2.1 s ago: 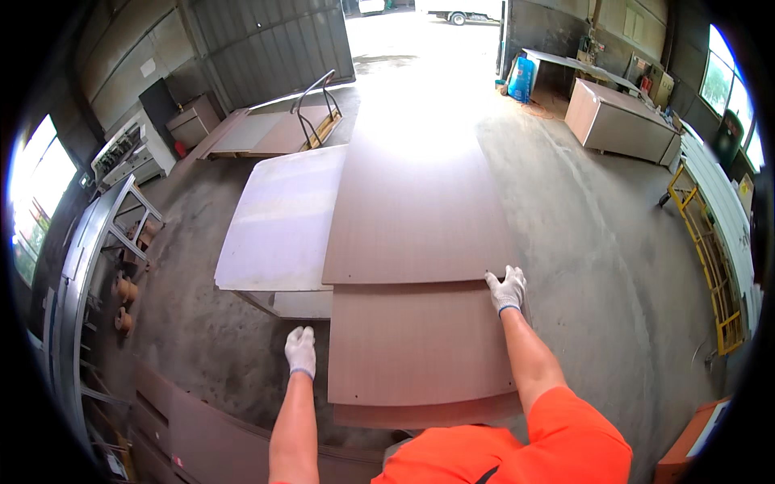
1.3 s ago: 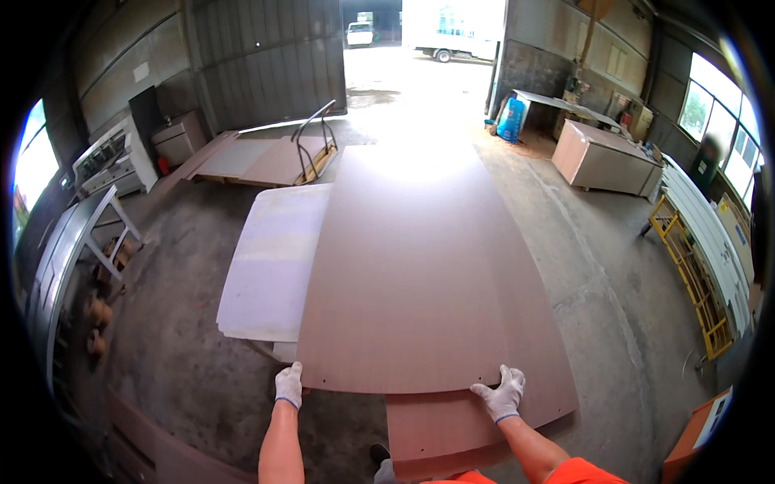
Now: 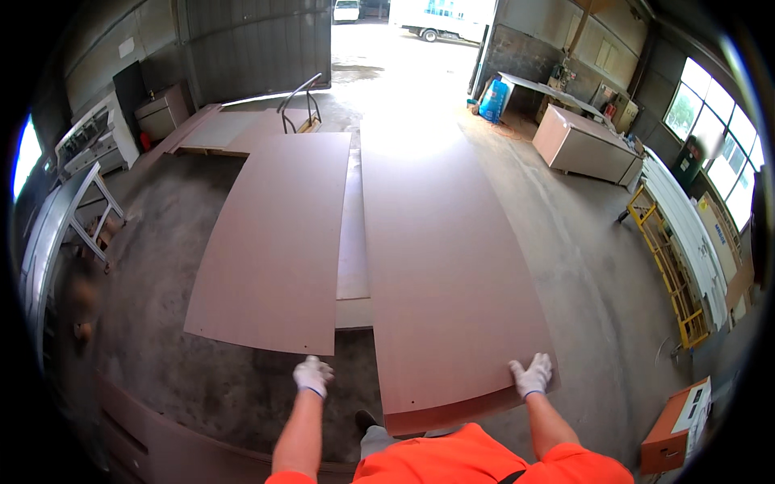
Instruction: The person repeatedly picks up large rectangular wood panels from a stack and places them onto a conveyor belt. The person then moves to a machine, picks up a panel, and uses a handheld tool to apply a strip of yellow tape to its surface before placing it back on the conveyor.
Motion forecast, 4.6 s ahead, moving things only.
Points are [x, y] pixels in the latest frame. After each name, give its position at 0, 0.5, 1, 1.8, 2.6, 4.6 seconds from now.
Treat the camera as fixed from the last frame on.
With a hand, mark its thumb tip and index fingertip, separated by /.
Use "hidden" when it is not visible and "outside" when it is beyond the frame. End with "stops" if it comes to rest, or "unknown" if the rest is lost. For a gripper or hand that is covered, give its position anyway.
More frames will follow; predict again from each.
brown wood panel with white label: [442, 248] [443, 253] [443, 271] [406, 301] [360, 292] [256, 249]
brown wood panel with white label: [454, 414] [454, 414] [454, 414] [454, 414] [454, 414] [452, 349]
left hand: [313, 354]/[320, 363] [373, 374]/[361, 374] [364, 366]/[357, 365] [326, 454]/[322, 468] [292, 444]/[299, 461] [454, 457]/[450, 456]
right hand: [512, 365]/[542, 354] [524, 341]/[537, 335] [529, 341]/[535, 337] [506, 420]/[507, 421] [475, 386]/[483, 385] [535, 379]/[533, 387]

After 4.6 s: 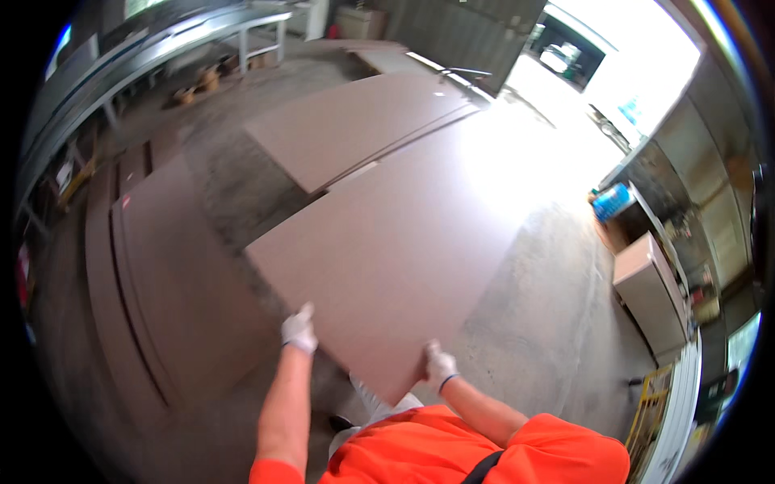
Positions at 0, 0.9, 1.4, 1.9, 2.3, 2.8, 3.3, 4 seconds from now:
brown wood panel with white label: [406, 230] [240, 370] [129, 366] [127, 330] [163, 294] [192, 296] [194, 293] [195, 244]
right hand: [435, 346]/[426, 360] [396, 269]/[389, 275] [221, 289]/[225, 296] [222, 297]/[229, 303] [229, 290]/[238, 290] [246, 297]/[258, 292] [234, 282]/[244, 280] [305, 331]/[316, 324]

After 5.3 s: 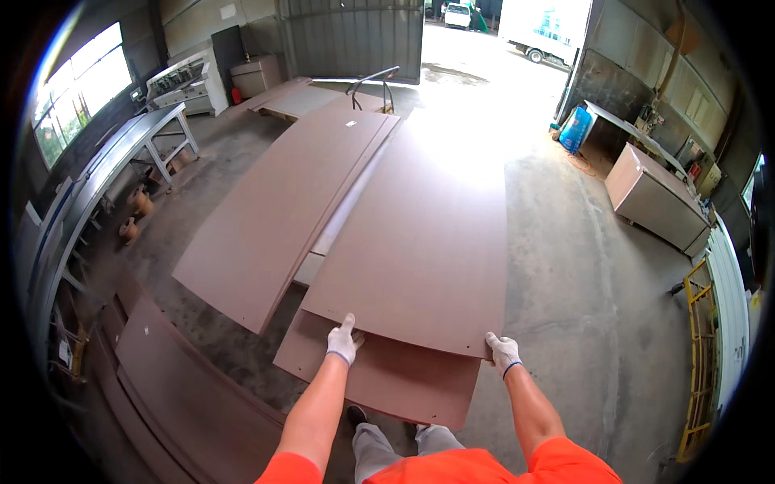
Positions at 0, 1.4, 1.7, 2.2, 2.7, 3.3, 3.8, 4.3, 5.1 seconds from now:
wide brown wood panel: [430, 230] [407, 246] [412, 246] [419, 311] outside outside hidden outside [186, 451]
left hand: [346, 317]/[345, 322] [267, 343]/[259, 344] [288, 368]/[273, 365] [297, 439]/[305, 437] unknown
right hand: [484, 334]/[483, 344] [454, 369]/[476, 364] [467, 349]/[470, 358] [453, 436]/[453, 436] [498, 370]/[487, 373] [362, 442]/[362, 441] outside [268, 474]/[279, 473] [283, 445]/[286, 431]

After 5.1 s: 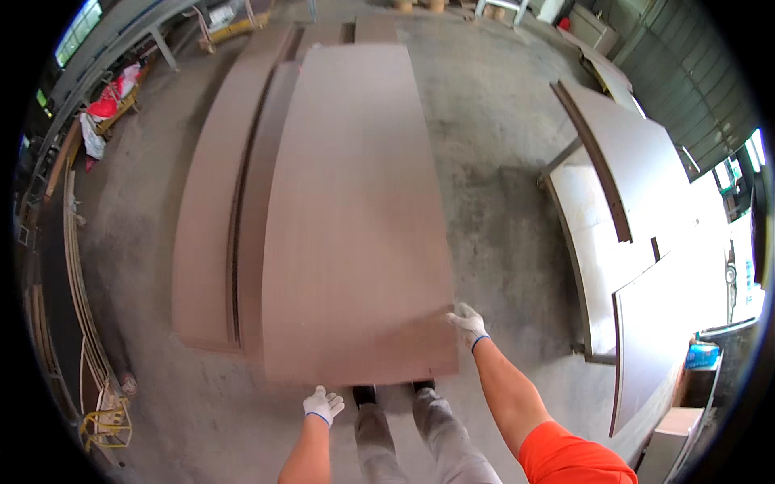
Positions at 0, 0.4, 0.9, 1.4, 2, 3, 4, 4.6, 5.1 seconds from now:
wide brown wood panel: [354, 206] [359, 247] [365, 255] [399, 233] [399, 233] [399, 233] [399, 233] [399, 233] hidden
brown wood panel with drilled holes: [654, 327] [654, 327] [654, 327] [654, 327] [639, 329] [555, 442] outside [351, 353] [372, 209]
left hand: [316, 381]/[319, 386] [282, 351]/[267, 354] [286, 348]/[271, 352] [401, 422]/[396, 425] [598, 375]/[584, 376] outside unknown
right hand: [449, 317]/[461, 305] [433, 358]/[450, 352] [438, 353]/[445, 350] [561, 448]/[545, 449] [620, 404]/[613, 402] [628, 420]/[616, 412] [445, 422]/[442, 426] [425, 442]/[427, 438] [445, 305]/[452, 304]

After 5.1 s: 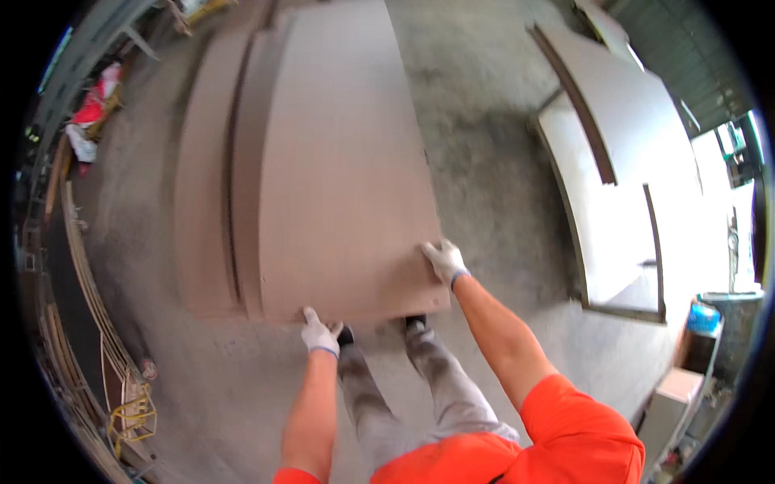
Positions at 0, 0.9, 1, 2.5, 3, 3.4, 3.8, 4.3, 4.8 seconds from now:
brown wood panel with white label: [624, 115] [624, 115] [624, 115] [624, 115] [624, 115] [637, 107] [632, 110] [637, 105] [631, 77]
brown wood panel with drilled holes: [345, 157] [359, 201] [362, 203] [293, 118] stops
left hand: [306, 310]/[318, 313] [296, 304]/[281, 313] [302, 305]/[286, 313] [413, 304]/[411, 305] [473, 182]/[470, 187] [516, 67]/[504, 63] [522, 40]/[505, 42] [525, 53]/[512, 54] outside
right hand: [423, 248]/[432, 248] [440, 297]/[444, 296] [445, 299]/[448, 298] [538, 378]/[539, 379] [589, 255]/[577, 257] [608, 186]/[604, 199] [626, 185]/[611, 195] [624, 191]/[622, 222] [575, 53]/[596, 70]

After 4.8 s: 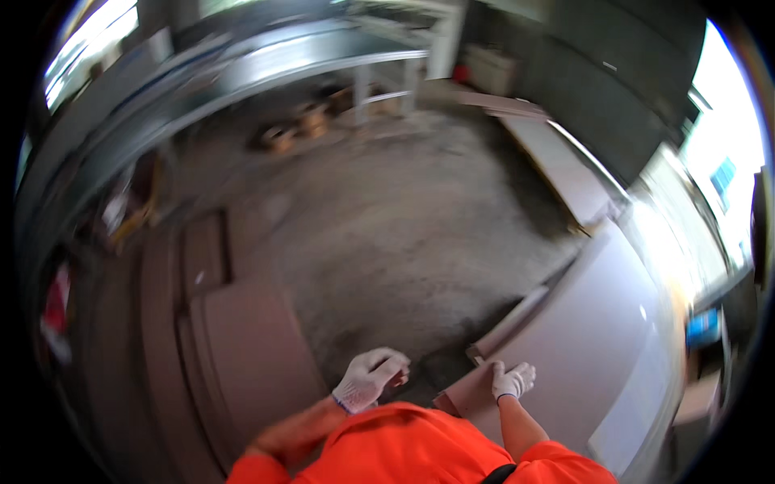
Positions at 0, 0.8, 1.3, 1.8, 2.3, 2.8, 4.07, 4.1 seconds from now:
brown wood panel with white label: [575, 351] hidden hidden [595, 321] [583, 361] [582, 369] [608, 387] [607, 388]
left hand: [400, 359]/[406, 366] [179, 459]/[183, 434] [286, 418]/[286, 403] [435, 348]/[439, 351] [467, 418]/[461, 411] [464, 409]/[455, 401] [448, 392]/[434, 379] [448, 393]/[434, 376]
right hand: [504, 365]/[530, 368] [479, 314]/[507, 304] [475, 317]/[503, 308] [489, 370]/[519, 354] [502, 415]/[528, 404] [503, 420]/[529, 410] [544, 468]/[539, 469] [542, 467]/[538, 469]

